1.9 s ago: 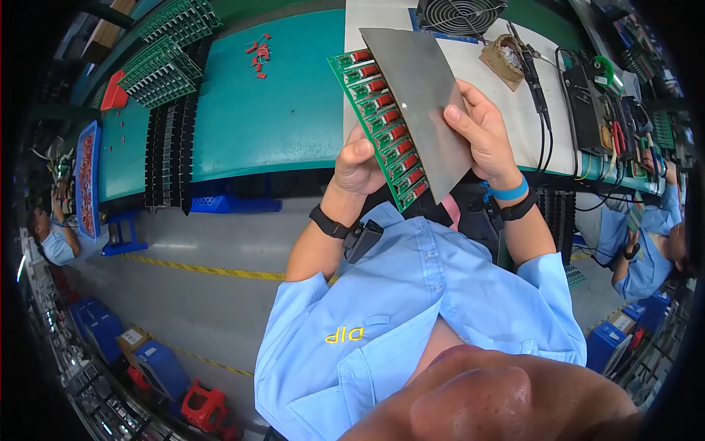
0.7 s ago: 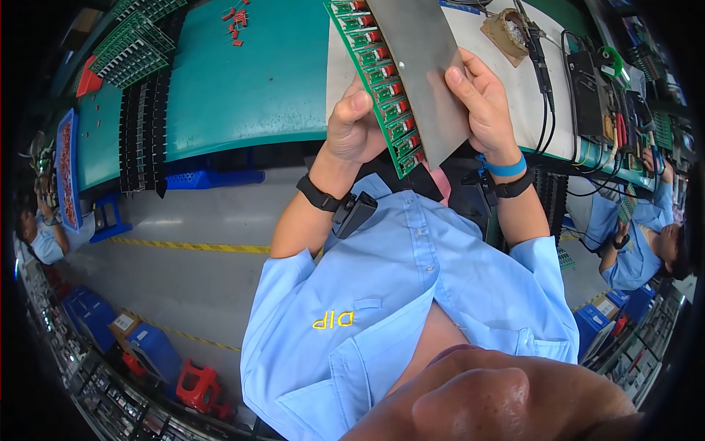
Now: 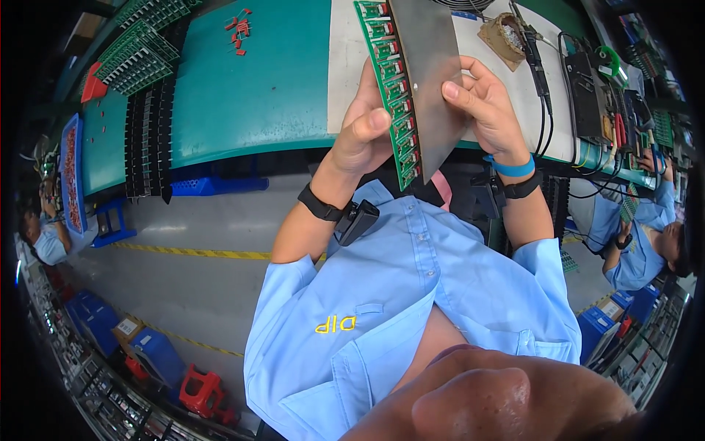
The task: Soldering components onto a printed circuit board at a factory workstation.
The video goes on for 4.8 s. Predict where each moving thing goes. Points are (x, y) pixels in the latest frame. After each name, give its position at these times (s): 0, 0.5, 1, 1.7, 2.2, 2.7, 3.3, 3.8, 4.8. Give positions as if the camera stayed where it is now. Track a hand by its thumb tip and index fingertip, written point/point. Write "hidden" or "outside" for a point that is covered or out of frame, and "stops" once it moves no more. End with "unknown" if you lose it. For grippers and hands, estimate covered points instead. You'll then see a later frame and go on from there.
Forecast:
green circuit board panel with red capacitors: (391, 90) (395, 90) (416, 49) (393, 97) (391, 94) (382, 68) (402, 71) stops
grey and orange backing plate: (427, 83) (441, 80) (452, 79) (384, 158) (371, 150) (382, 115) (403, 116) (406, 122) (406, 122)
black soldering iron: (535, 64) (535, 64) (535, 64) (535, 64) (535, 64) (535, 64) (547, 102) (532, 113) (523, 110)
left hand: (383, 115)/(394, 49) (407, 133)/(354, 35) (421, 100)/(380, 51) (354, 53)/(368, 69) (378, 93)/(364, 55) (379, 71)/(375, 15) (449, 79)/(451, 42) (447, 78)/(455, 42) unknown
right hand: (444, 86)/(437, 62) (464, 86)/(462, 52) (475, 112)/(497, 79) (426, 139)/(429, 119) (410, 157)/(418, 129) (484, 94)/(489, 69) (543, 109)/(545, 93) (519, 129)/(529, 106) (505, 130)/(514, 104)

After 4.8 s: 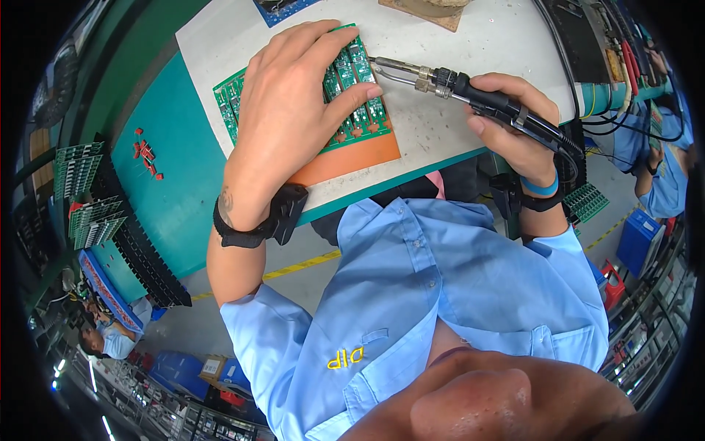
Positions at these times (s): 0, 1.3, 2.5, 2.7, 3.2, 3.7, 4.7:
black soldering iron: (483, 99) (465, 111) (455, 109) (451, 108) (467, 114) (496, 110) (450, 108)
right hand: (468, 122)/(471, 80) (451, 129)/(455, 91) (443, 130)/(444, 89) (439, 129)/(440, 87) (451, 132)/(454, 85) (487, 124)/(511, 72) (440, 127)/(442, 85)

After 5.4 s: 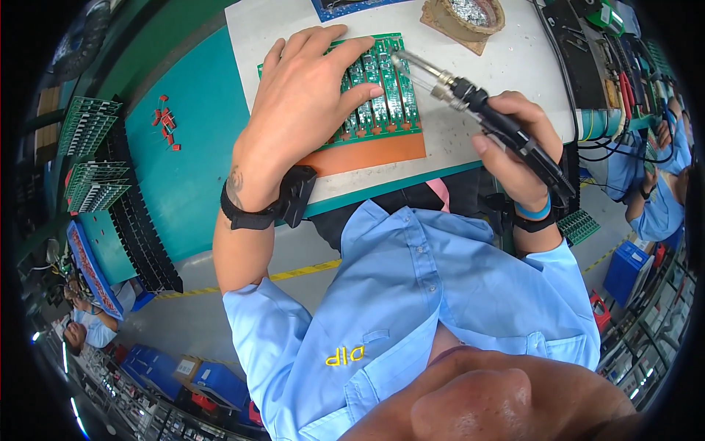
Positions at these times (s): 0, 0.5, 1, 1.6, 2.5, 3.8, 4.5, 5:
black soldering iron: (490, 119) (463, 117) (463, 118) (548, 87) (552, 89) (448, 121) (451, 121) (436, 115)
right hand: (474, 144)/(489, 98) (451, 138)/(452, 99) (451, 139)/(453, 100) (521, 85)/(540, 60) (541, 91)/(548, 69) (438, 139)/(430, 102) (440, 143)/(433, 103) (422, 137)/(414, 96)

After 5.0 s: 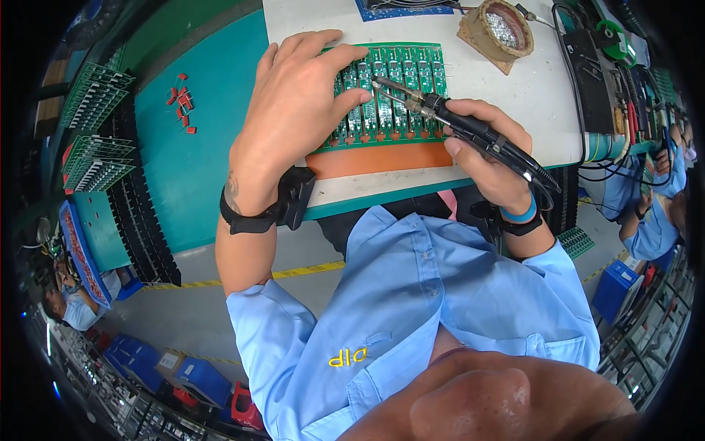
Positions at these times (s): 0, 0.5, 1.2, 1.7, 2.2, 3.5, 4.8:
black soldering iron: (465, 126) (465, 127) (539, 119) (456, 124) (453, 123) (449, 124) (547, 117)
right hand: (449, 145)/(446, 106) (449, 147)/(446, 108) (509, 134)/(532, 95) (440, 145)/(437, 106) (436, 143)/(432, 105) (431, 143)/(427, 102) (516, 125)/(537, 95)

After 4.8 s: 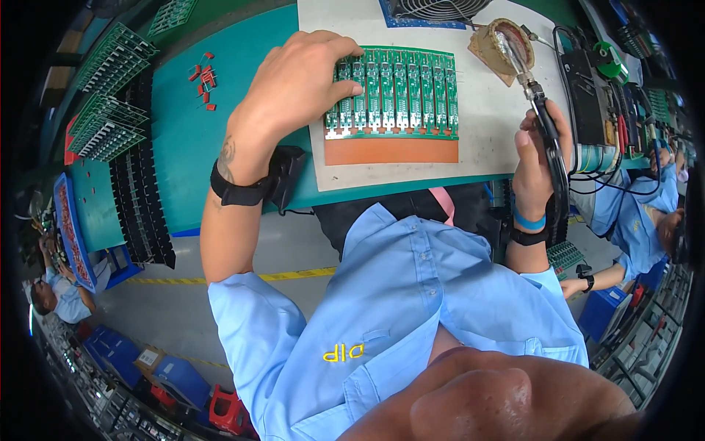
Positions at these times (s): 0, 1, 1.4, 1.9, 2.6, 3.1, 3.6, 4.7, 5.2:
black soldering iron: (544, 123) (420, 116) (424, 117) (409, 119) (420, 119) (472, 118) (402, 113) (497, 97) (425, 115)
left hand: (351, 86)/(350, 54) (341, 90)/(342, 54) (342, 89)/(342, 53) (331, 91)/(332, 54) (331, 88)/(329, 55) (331, 89)/(328, 55) (330, 91)/(330, 54) (330, 89)/(330, 56) (336, 89)/(343, 50)
right hand: (516, 130)/(536, 104) (425, 141)/(421, 103) (429, 142)/(427, 104) (416, 139)/(413, 100) (429, 144)/(426, 104) (487, 140)/(506, 103) (415, 139)/(407, 100) (504, 135)/(531, 104) (425, 143)/(422, 105)

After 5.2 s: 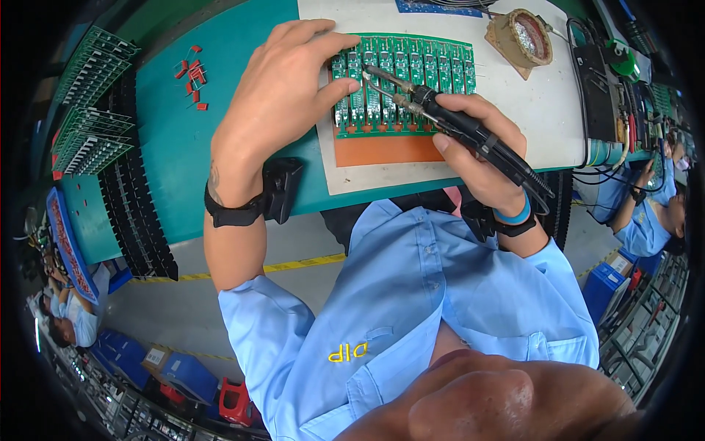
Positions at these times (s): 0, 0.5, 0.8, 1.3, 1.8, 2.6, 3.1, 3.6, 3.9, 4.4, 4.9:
black soldering iron: (458, 121) (456, 121) (498, 139) (559, 123) (567, 111) (571, 113) (559, 76) stops
green circuit board panel: hidden hidden hidden hidden outside outside outside outside (269, 42) (578, 206) (571, 197)
right hand: (442, 140)/(441, 99) (441, 141)/(439, 99) (476, 153)/(485, 109) (538, 108)/(552, 87) (556, 114)/(558, 89) (570, 126)/(575, 114) (580, 82)/(555, 52) (545, 74)/(518, 53) (476, 196)/(452, 146) (573, 233)/(583, 222) (573, 197)/(570, 203)

